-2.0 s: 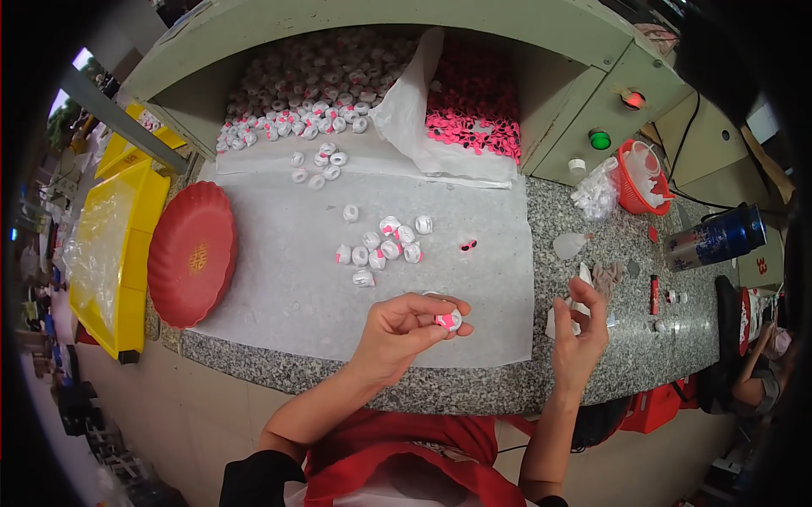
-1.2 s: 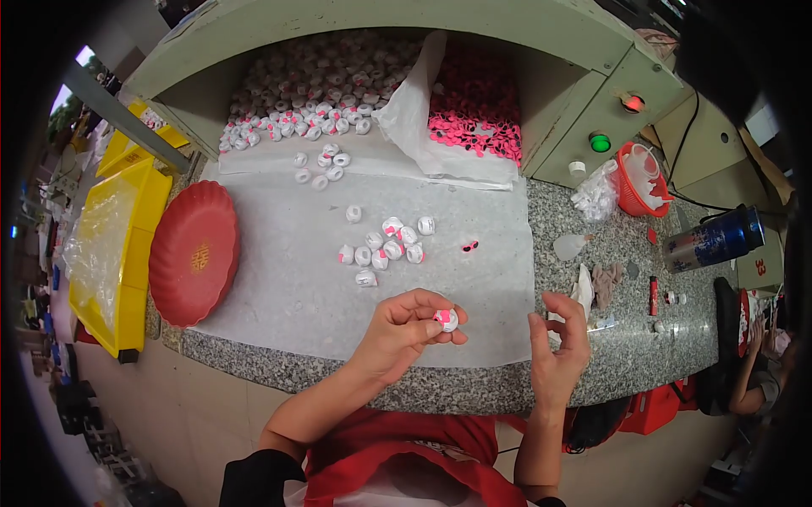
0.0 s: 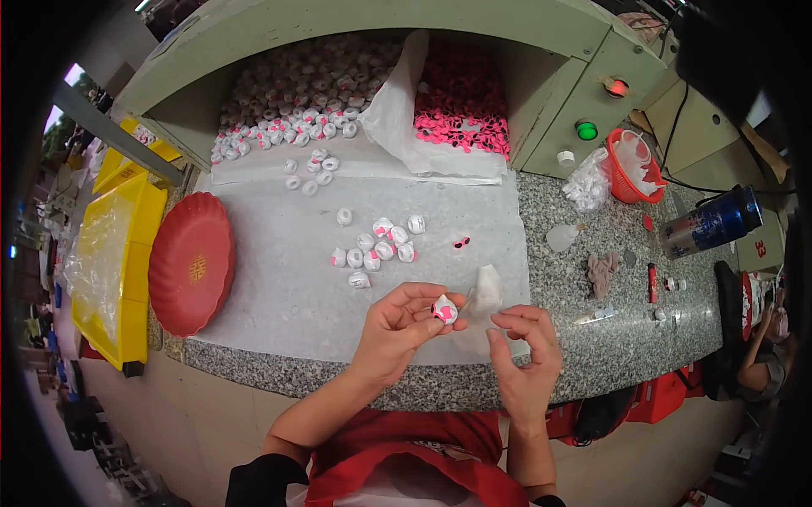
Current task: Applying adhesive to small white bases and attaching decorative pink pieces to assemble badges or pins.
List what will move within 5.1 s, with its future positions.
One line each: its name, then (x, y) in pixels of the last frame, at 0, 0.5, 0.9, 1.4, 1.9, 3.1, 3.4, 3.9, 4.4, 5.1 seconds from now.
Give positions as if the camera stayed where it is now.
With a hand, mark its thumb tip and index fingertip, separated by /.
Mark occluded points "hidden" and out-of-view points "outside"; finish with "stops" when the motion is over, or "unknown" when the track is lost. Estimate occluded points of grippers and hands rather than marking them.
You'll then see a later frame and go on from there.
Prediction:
white cat-head badge with pink bow and sunglasses: (444, 311) (453, 321) (454, 327) (462, 331) (464, 329) (450, 323) (452, 325) (448, 327) (447, 324) (435, 316)
white tissue: (481, 308) (485, 290) (485, 290) (485, 290) (485, 290) (485, 290) (485, 290) (485, 290) (485, 290) (473, 311)
left hand: (440, 324)/(445, 289) (441, 335)/(448, 303) (439, 339)/(450, 309) (447, 341)/(454, 313) (444, 341)/(457, 316) (434, 325)/(448, 300) (442, 340)/(450, 304) (440, 340)/(446, 304) (440, 337)/(445, 303) (418, 318)/(441, 297)
right hand: (495, 336)/(502, 317) (464, 340)/(469, 310) (462, 346)/(468, 321) (467, 343)/(466, 312) (466, 345)/(470, 316) (465, 340)/(468, 314) (459, 345)/(463, 311) (457, 347)/(460, 316) (457, 345)/(463, 321) (502, 308)/(505, 301)

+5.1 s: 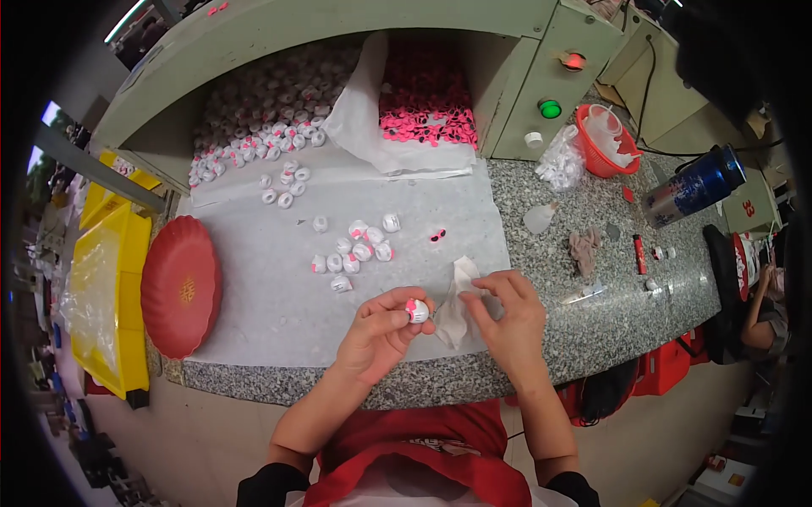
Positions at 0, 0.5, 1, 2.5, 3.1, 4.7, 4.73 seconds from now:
white cat-head badge with pink bow and sunglasses: (416, 311) (417, 311) (418, 311) (442, 318) (448, 320) (193, 279) (181, 281)
white tissue: (457, 302) (426, 303) (429, 326) (512, 299) stops
left hand: (399, 314)/(420, 291) (415, 321)/(428, 296) (410, 320)/(413, 292) (431, 333)/(433, 299) (433, 334)/(437, 303) (231, 289)/(223, 277) (206, 286)/(197, 274)
right hand: (486, 295)/(487, 289) (441, 334)/(435, 316) (431, 335)/(433, 322) (491, 334)/(497, 295) (450, 333)/(449, 305) (485, 326)/(506, 290) (506, 318)/(524, 288)

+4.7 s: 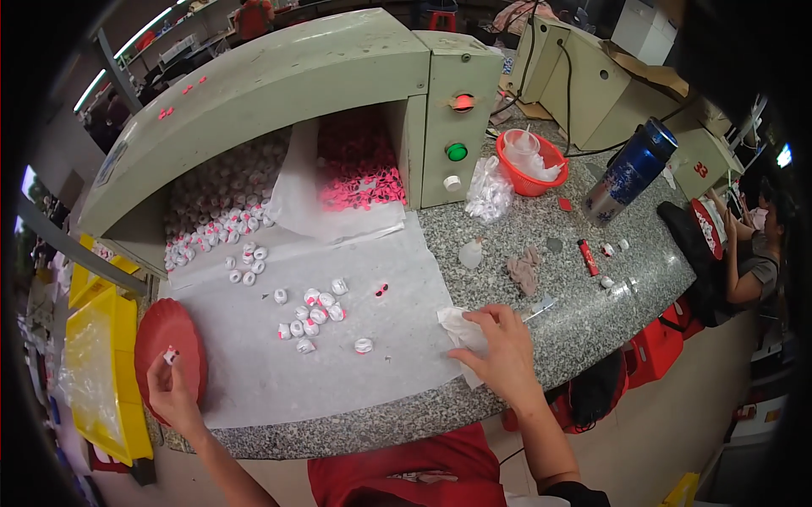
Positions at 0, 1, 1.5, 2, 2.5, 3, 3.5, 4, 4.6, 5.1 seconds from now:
white cat-head badge with pink bow and sunglasses: (170, 356) (182, 328) stops
white tissue: (461, 332) (571, 260) stops
translucent glue bottle: (471, 255) (460, 432) (456, 465) (461, 467) (465, 464) stops
thin metal blade: (539, 308) (514, 310) (468, 429) (453, 426) (454, 420) (451, 427) (451, 428) (454, 424) (453, 420) (459, 414)
left hand: (192, 358)/(183, 349) (462, 377)/(484, 384) (450, 432)/(469, 433) (457, 432)/(472, 436) (459, 433)/(472, 435) (462, 433)/(472, 433) stops
right hand: (456, 350)/(465, 320) (546, 315)/(532, 301) (497, 422)/(488, 416) (489, 429)/(474, 416) (490, 425)/(473, 414) (487, 426)/(472, 417) (489, 425)/(474, 416) (489, 421)/(473, 413) (488, 419)/(473, 411) (486, 412)/(475, 406)

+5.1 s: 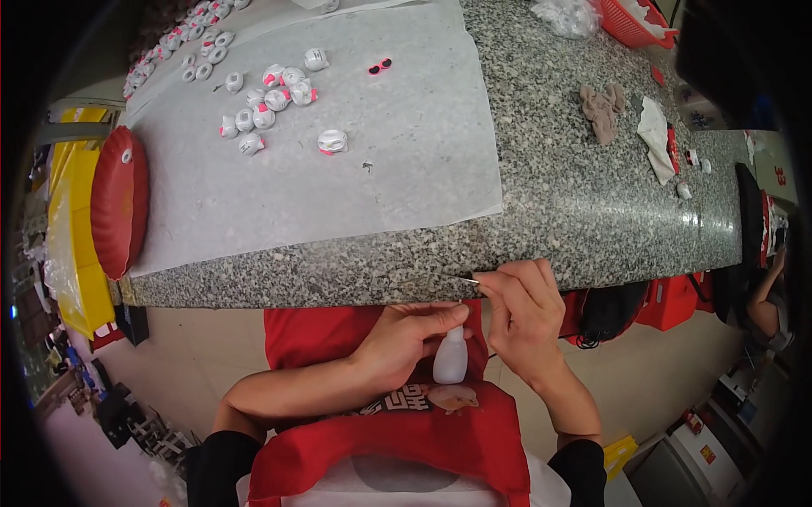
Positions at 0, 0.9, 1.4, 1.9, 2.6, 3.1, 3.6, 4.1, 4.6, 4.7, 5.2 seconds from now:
translucent glue bottle: (450, 359) (455, 358) (456, 358) (454, 359) (450, 359) (453, 358) (446, 358) (435, 351) (400, 284) (354, 235) (414, 220)
thin metal blade: (459, 279) (445, 279) (450, 282) (459, 262) (470, 250) (456, 281) (454, 278) (508, 162) (548, 57) (578, 48) (578, 48)
left hand: (457, 309)/(466, 306) (458, 309)/(464, 307) (462, 307)/(464, 302) (465, 309)/(464, 294) (467, 310)/(467, 298) (463, 305)/(470, 302) (457, 304)/(471, 310) (441, 304)/(455, 313) (379, 242)/(407, 247) (331, 168)/(373, 168) (60, 209)/(73, 173)
right hand: (498, 289)/(487, 276) (494, 295)/(484, 278) (496, 292)/(485, 284) (501, 280)/(493, 273) (509, 275)/(501, 263) (499, 290)/(490, 282) (502, 281)/(494, 274) (492, 293)/(488, 282) (602, 82)/(609, 70) (540, 90)/(559, 59) (410, 250)/(401, 214)

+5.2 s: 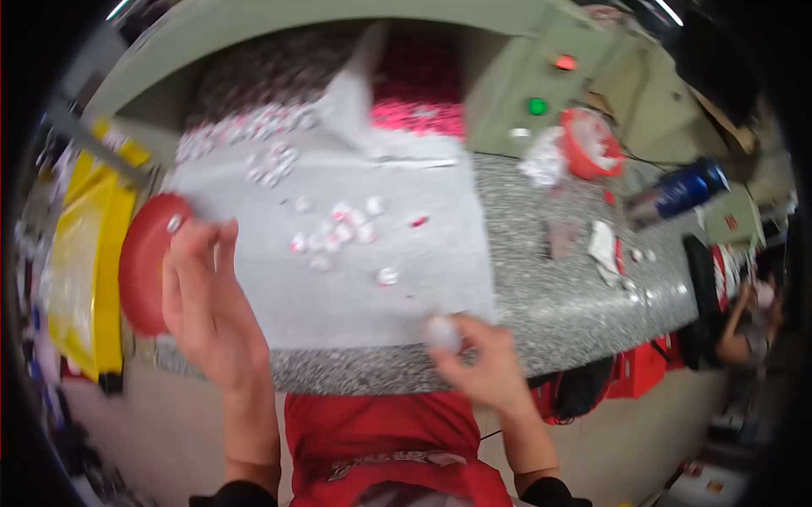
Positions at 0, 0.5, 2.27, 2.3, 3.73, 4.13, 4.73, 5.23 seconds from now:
translucent glue bottle: (441, 333) (524, 203) (515, 205) (514, 204) (429, 299) (417, 298) (412, 299) (420, 300)
white cat-head badge with pink bow: (320, 262) (320, 262) (320, 262) (320, 262) (379, 229) (374, 235) stops
left hand: (175, 264)/(200, 240) (392, 286)/(398, 262) (384, 77)/(384, 70) (381, 76)/(381, 70) (359, 244)/(348, 198) (358, 241)/(344, 203) (363, 240)/(344, 204) (356, 243)/(349, 205)
right hand: (439, 352)/(433, 330) (515, 202)/(515, 195) (504, 204)/(506, 200) (503, 205)/(505, 201) (417, 312)/(428, 267) (416, 312)/(414, 269) (399, 307)/(406, 263) (413, 310)/(412, 272)

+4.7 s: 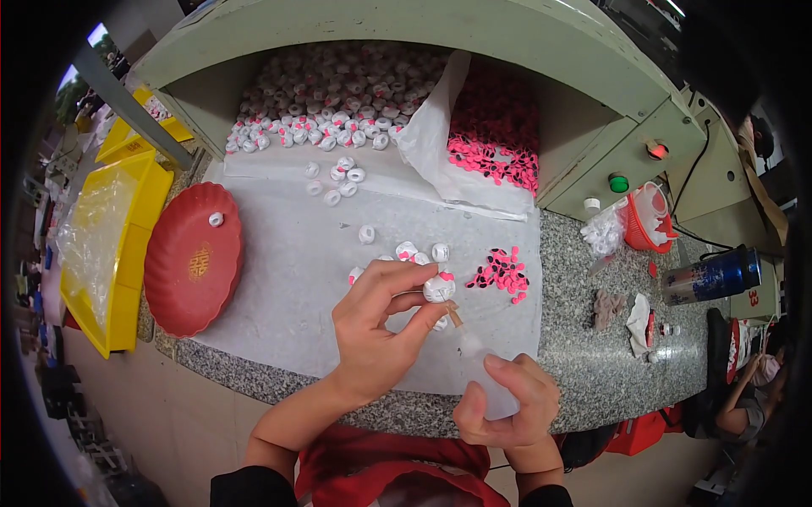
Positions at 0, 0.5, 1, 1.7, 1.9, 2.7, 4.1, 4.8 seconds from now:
translucent glue bottle: (490, 382) (495, 382) (513, 369) (512, 369) (510, 372) (523, 425) (498, 286) (520, 344)
white cat-head badge with pink bow: (439, 288) (439, 285) (436, 289) (432, 290) (432, 290) (430, 315) (409, 298) (458, 324)
tiny pink sunglasses piece: hidden hidden hidden hidden hidden hidden (476, 282) (458, 342)
left hand: (441, 303)/(432, 266) (432, 302)/(436, 266) (437, 306)/(438, 261) (431, 310)/(433, 265) (432, 311)/(434, 264) (422, 355)/(428, 304) (403, 316)/(402, 283) (448, 350)/(461, 317)
right hand: (470, 380)/(497, 353) (483, 386)/(497, 358) (497, 371)/(521, 343) (495, 376)/(516, 346) (493, 376)/(511, 346) (515, 429)/(534, 387) (481, 290)/(485, 279) (470, 346)/(482, 338)

